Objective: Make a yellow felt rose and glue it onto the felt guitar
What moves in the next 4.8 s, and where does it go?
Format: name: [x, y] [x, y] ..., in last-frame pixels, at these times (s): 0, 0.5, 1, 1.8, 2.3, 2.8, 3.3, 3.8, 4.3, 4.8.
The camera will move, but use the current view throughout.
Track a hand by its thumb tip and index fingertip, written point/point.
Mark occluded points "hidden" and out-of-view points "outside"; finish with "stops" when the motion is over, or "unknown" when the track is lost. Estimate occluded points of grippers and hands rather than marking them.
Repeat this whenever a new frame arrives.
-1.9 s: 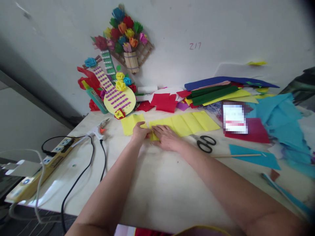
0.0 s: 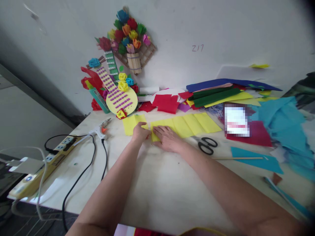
left hand: [150, 133]/[146, 125] [151, 133]/[146, 124] [154, 130]/[146, 124] [152, 132]/[145, 123] [149, 133]/[146, 124] [156, 126]/[154, 120] [167, 130]/[165, 123] [165, 130]/[163, 121] [172, 134]/[164, 124] [169, 132]/[168, 127]

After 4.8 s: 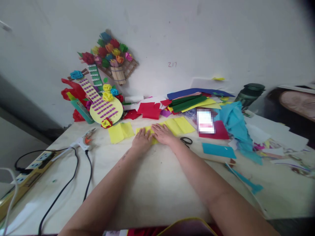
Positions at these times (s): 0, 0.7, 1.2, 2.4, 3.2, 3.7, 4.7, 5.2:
right hand: [154, 134]/[151, 127] [155, 133]/[152, 127] [155, 133]/[151, 127] [157, 130]/[155, 125] [164, 123]/[162, 120] [164, 128]/[157, 124] [159, 127]/[157, 127] [153, 135]/[151, 131]

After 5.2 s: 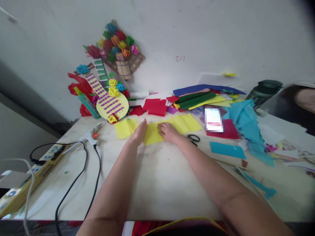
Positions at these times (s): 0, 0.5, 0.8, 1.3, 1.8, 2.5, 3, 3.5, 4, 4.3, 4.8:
right hand: [159, 132]/[156, 128] [166, 121]/[163, 119] [167, 118]/[164, 118] [171, 117]/[168, 117] [171, 123]/[167, 121] [168, 126]/[163, 124] [167, 126]/[163, 125] [170, 125]/[164, 124] stops

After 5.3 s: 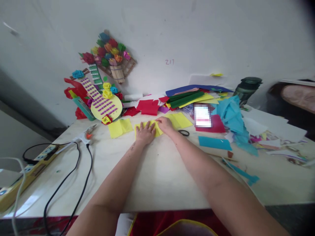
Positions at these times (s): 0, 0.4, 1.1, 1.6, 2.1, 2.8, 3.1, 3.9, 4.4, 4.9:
black-handled scissors: [182, 132] [182, 132] [180, 135] [191, 128] [165, 119] [166, 119] [162, 119] [160, 124] stops
right hand: [160, 122]/[156, 120] [159, 114]/[155, 112] [183, 136]/[179, 134] [195, 132]/[192, 132] [161, 115]/[162, 116] [164, 118]/[165, 118] [158, 117]/[160, 117] [157, 122]/[159, 123] stops

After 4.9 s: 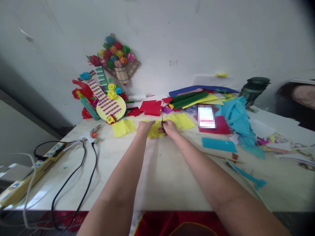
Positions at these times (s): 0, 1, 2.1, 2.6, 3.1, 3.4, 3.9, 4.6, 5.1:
long yellow felt strip: [166, 125] [168, 122] [160, 119] [153, 117] stops
black-handled scissors: [162, 123] [164, 120] [166, 118] [172, 127] [159, 125] [158, 126] stops
right hand: [160, 122]/[161, 123] [162, 120]/[162, 120] [165, 117]/[164, 121] [168, 129]/[171, 134] [156, 125]/[158, 130] [155, 126]/[156, 130] stops

